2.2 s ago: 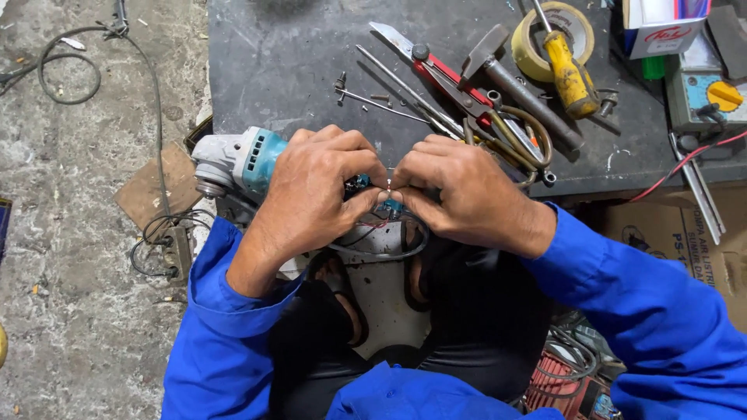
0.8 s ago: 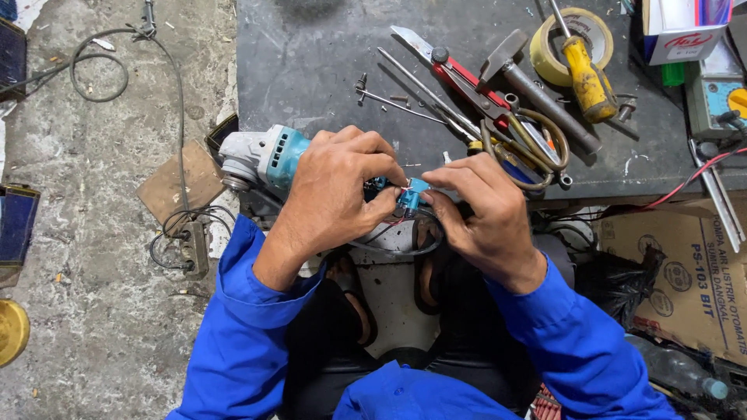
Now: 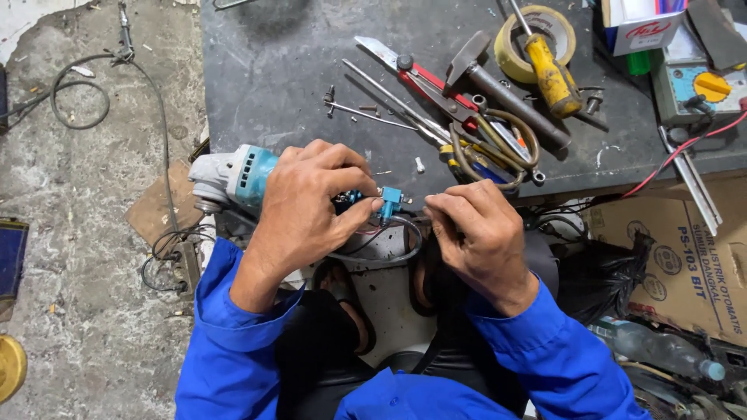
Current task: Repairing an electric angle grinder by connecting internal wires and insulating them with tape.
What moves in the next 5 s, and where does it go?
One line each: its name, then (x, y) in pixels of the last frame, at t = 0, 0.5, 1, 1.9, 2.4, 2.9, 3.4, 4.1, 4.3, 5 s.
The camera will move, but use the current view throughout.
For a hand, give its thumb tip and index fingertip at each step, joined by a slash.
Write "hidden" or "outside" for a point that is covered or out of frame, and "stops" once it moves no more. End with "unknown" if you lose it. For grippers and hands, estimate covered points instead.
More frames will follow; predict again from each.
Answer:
yellow-handled screwdriver: (544, 61) (544, 61) (545, 60) (563, 79) (576, 95) stops
roll of yellow masking tape: (535, 44) (535, 44) (535, 44) (533, 16) (440, 147) (438, 217) (392, 264) (378, 272) (386, 273) (399, 292)
left hand: (382, 200)/(374, 200) (383, 197)/(377, 201) (380, 198)/(376, 201) (387, 200)/(378, 189) (355, 172)/(348, 154) (413, 297)/(400, 249) (424, 320)/(409, 269) (421, 307)/(402, 276) (417, 314)/(402, 279) (390, 346)/(370, 284)
right hand: (430, 203)/(431, 200) (425, 200)/(428, 181) (553, 88)/(569, 61) (527, 58)/(527, 41) (454, 192)/(447, 169) (443, 269)/(444, 255) (423, 288)/(444, 249) (419, 289)/(410, 260) (431, 256)/(426, 214) (440, 267)/(429, 260)

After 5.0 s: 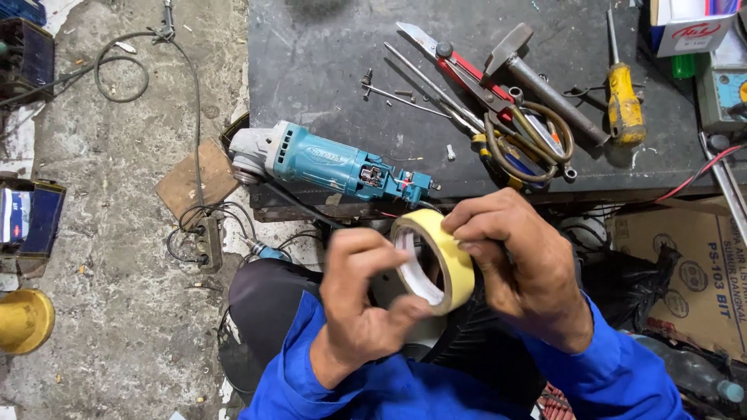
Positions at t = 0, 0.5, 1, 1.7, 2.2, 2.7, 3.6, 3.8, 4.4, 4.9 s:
roll of yellow masking tape: (432, 261) (417, 258) (410, 222) (396, 218) (371, 212) (376, 228) (385, 231) (387, 232) (386, 228) (373, 219)
left hand: (422, 309)/(403, 254) (420, 279)/(408, 271) (419, 265)/(416, 244) (426, 258)/(405, 233) (412, 236)/(428, 198) (411, 215)/(412, 215) (415, 219)/(417, 212) (416, 224)/(423, 214) (413, 220)/(414, 220) (414, 225)/(411, 225)
right hand: (474, 241)/(463, 235) (462, 259)/(458, 248) (443, 252)/(456, 197) (450, 220)/(457, 227) (458, 230)/(460, 236) (456, 193)/(446, 188) (438, 207)/(432, 195) (430, 226)/(430, 178) (438, 205)/(423, 210) (424, 218)/(423, 200)

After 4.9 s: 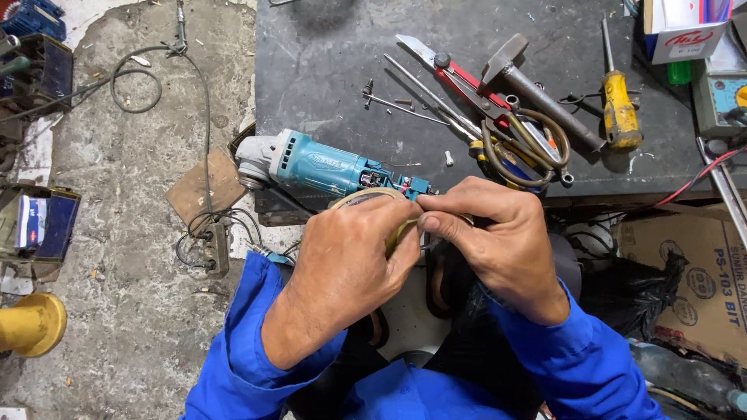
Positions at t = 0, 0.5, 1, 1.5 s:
roll of yellow masking tape: (371, 222) (373, 212) (367, 207) (367, 200)
left hand: (410, 227)/(408, 227) (421, 213)/(413, 199) (427, 216)/(415, 220) (422, 213)/(420, 206)
right hand: (420, 220)/(419, 203) (427, 203)/(433, 191) (431, 209)/(467, 131) (437, 202)/(435, 200)

